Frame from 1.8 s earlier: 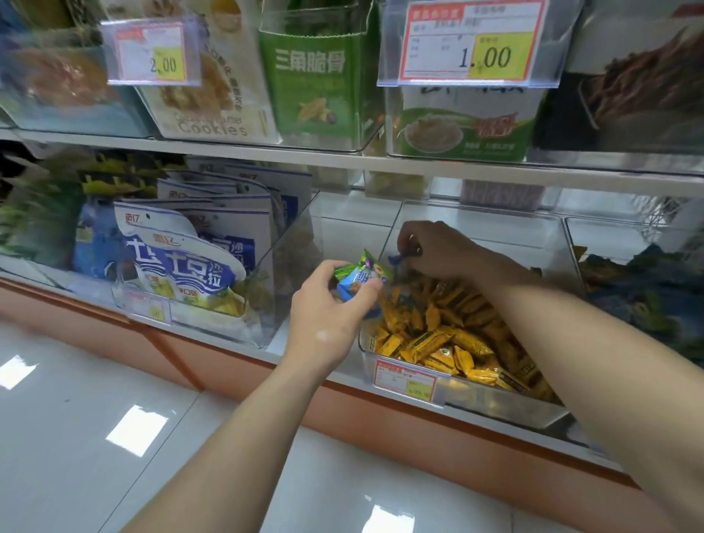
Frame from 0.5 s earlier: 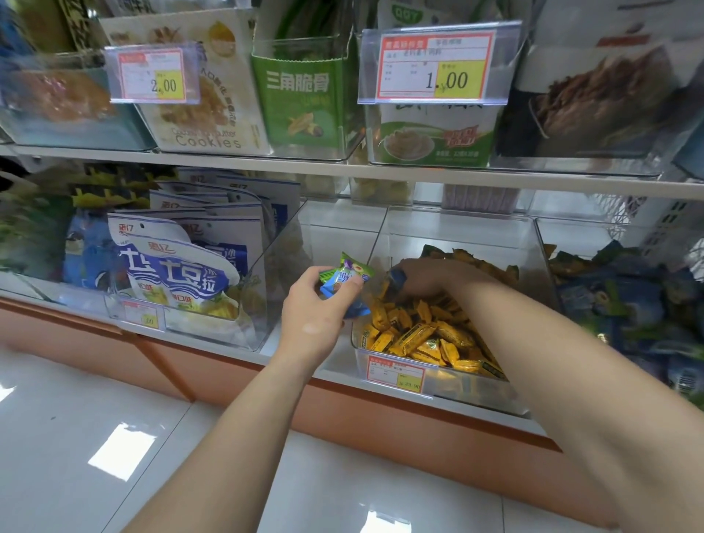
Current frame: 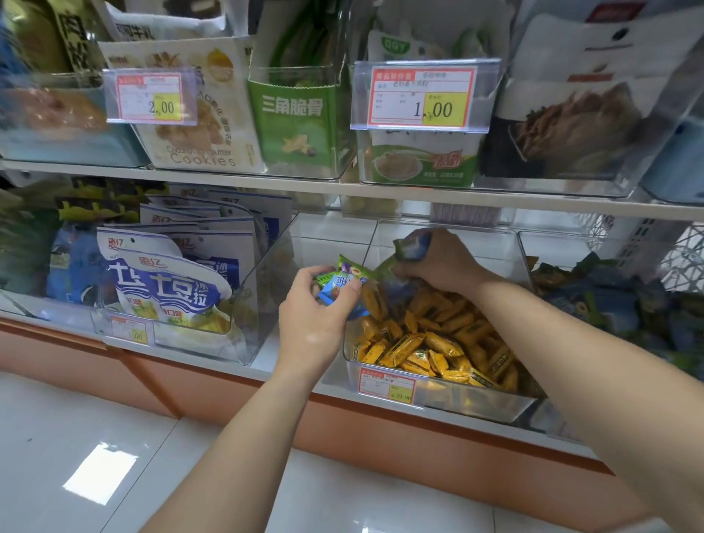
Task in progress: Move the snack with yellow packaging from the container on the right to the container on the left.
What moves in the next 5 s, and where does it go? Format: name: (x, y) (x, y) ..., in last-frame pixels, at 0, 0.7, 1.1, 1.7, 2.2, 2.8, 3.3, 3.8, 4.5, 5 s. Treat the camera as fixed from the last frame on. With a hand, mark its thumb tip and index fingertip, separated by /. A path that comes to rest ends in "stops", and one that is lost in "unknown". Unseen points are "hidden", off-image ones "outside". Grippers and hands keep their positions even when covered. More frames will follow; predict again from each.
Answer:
bunch of blue-green snack packets: (343, 285) (493, 312) (518, 309) hidden hidden hidden hidden hidden hidden hidden
blue-green snack packet: (407, 252) (565, 306) (582, 303) (648, 281) hidden hidden hidden hidden hidden hidden
blue-green snack packet: hidden hidden hidden hidden hidden hidden (424, 272) (435, 268) (447, 291) (439, 299)
left hand: (355, 279)/(335, 268) (499, 296)/(486, 297) (530, 289)/(497, 279) (565, 272)/(552, 249) (447, 304)/(437, 277) (447, 296)/(431, 289) (431, 287)/(418, 280) (450, 285)/(442, 285) (470, 246)/(452, 264) (435, 254)/(425, 282)
right hand: (393, 270)/(403, 255) (513, 310)/(520, 317) (548, 295)/(566, 300) (634, 290)/(641, 273) (519, 318)/(532, 275) (519, 317)/(522, 277) (518, 317)/(523, 274) (518, 314)/(521, 273) (502, 299)/(499, 261) (458, 300)/(462, 258)

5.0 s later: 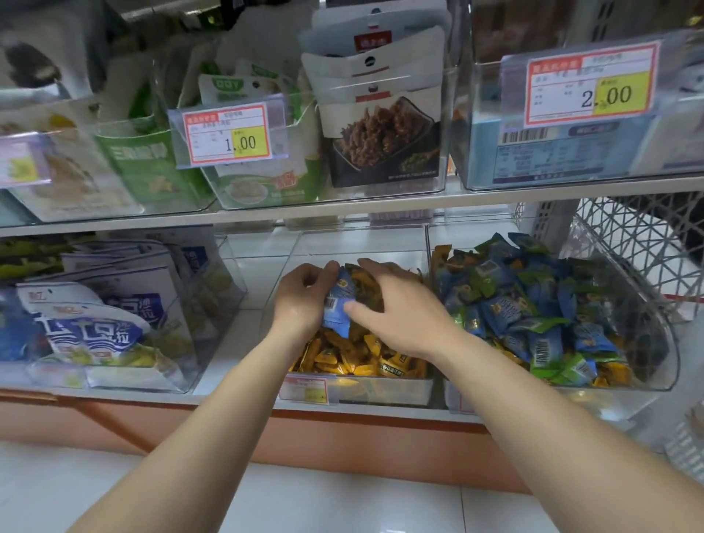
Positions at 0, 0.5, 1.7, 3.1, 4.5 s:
blue-green snack packet: (339, 302) (350, 280) (515, 253) hidden hidden
left hand: (333, 261)/(329, 288) (359, 289)/(352, 272) (496, 249)/(480, 234) (411, 298)/(409, 284) (410, 305)/(410, 290)
right hand: (344, 301)/(356, 260) (358, 285)/(360, 269) (520, 253)/(525, 238) (419, 302)/(422, 263) (419, 303)/(420, 264)

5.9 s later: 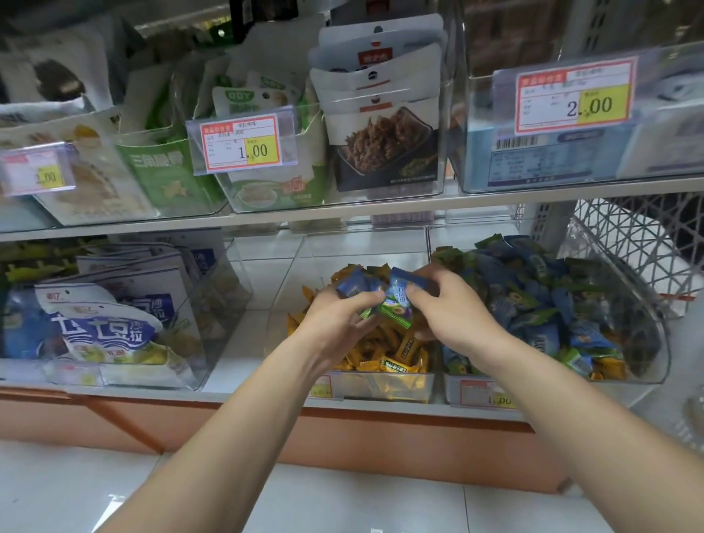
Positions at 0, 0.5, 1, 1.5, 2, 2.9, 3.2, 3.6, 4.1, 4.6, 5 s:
blue-green snack packet: (407, 292) (464, 266) hidden hidden hidden hidden hidden hidden hidden hidden hidden
blue-green snack packet: (359, 286) (408, 277) hidden hidden hidden hidden hidden hidden hidden hidden hidden
left hand: (384, 293)/(385, 285) (417, 281)/(419, 278) (431, 264)/(431, 256) (402, 346)/(400, 309) (396, 302)/(392, 284) (392, 312)/(387, 304) (385, 306)/(384, 303) (393, 289)/(395, 275) (394, 290)/(390, 296) (390, 308)/(389, 300) (388, 279)/(386, 272)
right hand: (407, 282)/(406, 274) (474, 255)/(474, 248) (476, 251)/(473, 237) (419, 303)/(423, 268) (418, 305)/(422, 267) (421, 305)/(420, 267) (420, 306)/(421, 267) (406, 303)/(402, 264) (394, 336)/(420, 344) (413, 313)/(415, 278) (408, 300)/(411, 262)

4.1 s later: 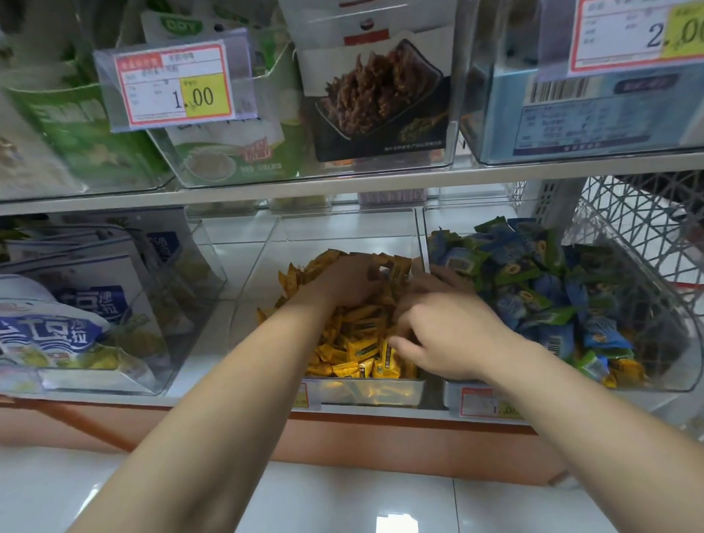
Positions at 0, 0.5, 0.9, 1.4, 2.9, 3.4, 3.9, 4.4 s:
blue-green snack packet: hidden (375, 280) (368, 269) (447, 246) hidden hidden hidden hidden
blue-green snack packet: hidden hidden hidden hidden (351, 295) (491, 242) hidden hidden
left hand: (384, 279)/(380, 286) (380, 300)/(379, 290) (378, 269)/(376, 261) (393, 261)/(392, 260) (323, 291)/(334, 283) (309, 322)/(311, 306) (247, 313)/(244, 278) (248, 312)/(245, 279)
right hand: (386, 336)/(415, 344) (407, 310)/(410, 268) (402, 294)/(405, 249) (444, 245)/(441, 234) (361, 297)/(358, 291) (485, 246)/(487, 220) (346, 251)/(340, 236) (346, 258)/(354, 257)

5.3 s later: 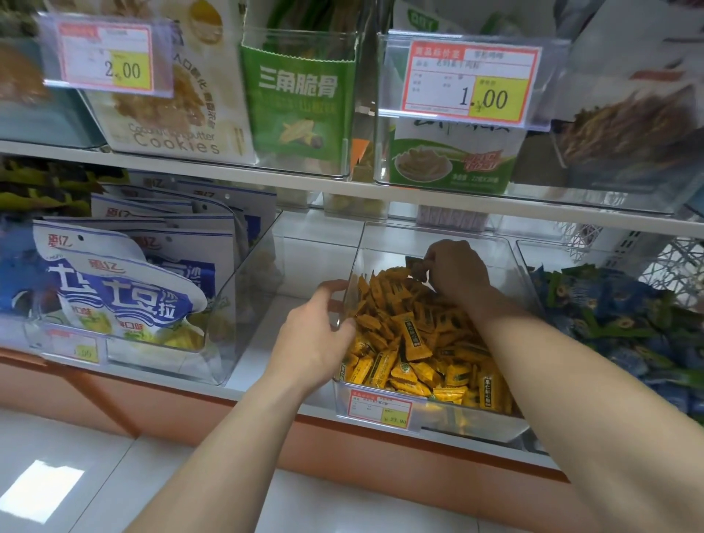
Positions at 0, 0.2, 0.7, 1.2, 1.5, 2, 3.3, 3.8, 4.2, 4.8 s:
blue-green snack packet: (418, 267) (429, 265) (684, 311) hidden hidden hidden hidden hidden hidden hidden
left hand: (352, 316)/(350, 281) (353, 312)/(347, 280) (468, 371)/(462, 330) (449, 367)/(440, 349) (432, 339)/(429, 329) (418, 351)/(421, 328) (420, 350)/(425, 326) (412, 347)/(411, 320) (336, 344)/(318, 301) (334, 349)/(332, 323)
right hand: (438, 273)/(428, 266) (450, 249)/(444, 257) (691, 311)/(688, 316) (669, 318)/(669, 293) (470, 363)/(454, 347) (433, 320)/(435, 324) (472, 300)/(475, 277) (609, 335)/(609, 312) (378, 362)/(361, 348) (401, 310)/(400, 299)

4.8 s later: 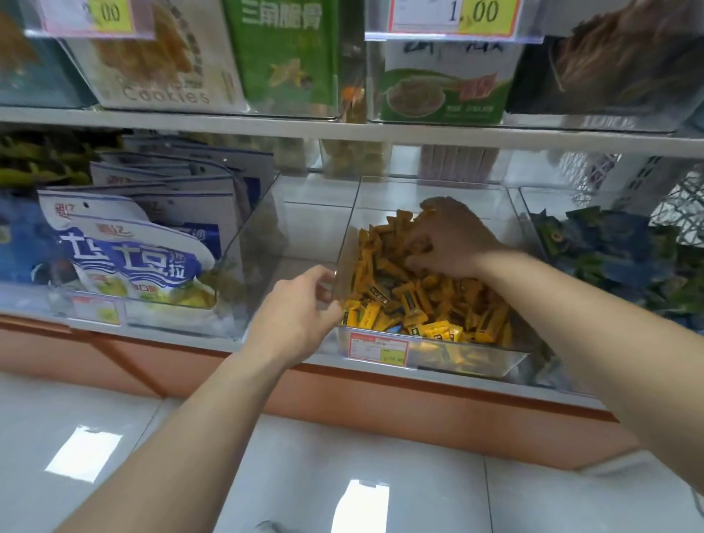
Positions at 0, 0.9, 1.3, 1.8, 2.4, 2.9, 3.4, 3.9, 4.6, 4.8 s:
blue-green snack packet: hidden (393, 295) (393, 295) (381, 290) (412, 260) (448, 279) (441, 271) (318, 258) (309, 268) (312, 269)
blue-green snack packet: hidden (366, 319) (366, 319) (366, 319) (366, 319) (366, 319) (366, 319) (366, 319) (424, 317) (420, 328)
left hand: (339, 300)/(336, 276) (339, 298)/(338, 273) (341, 298)/(338, 273) (341, 298)/(338, 271) (351, 271)/(340, 236) (450, 244)/(435, 242) (413, 239)/(420, 248) (332, 253)/(311, 246) (326, 266)/(307, 257) (330, 268)/(312, 257)
right hand: (404, 262)/(402, 252) (391, 269)/(389, 262) (417, 277)/(424, 272) (376, 307)/(365, 273) (408, 266)/(404, 231) (459, 289)/(439, 244) (453, 277)/(457, 248) (362, 306)/(363, 304) (415, 295)/(402, 314) (388, 316)/(388, 319)

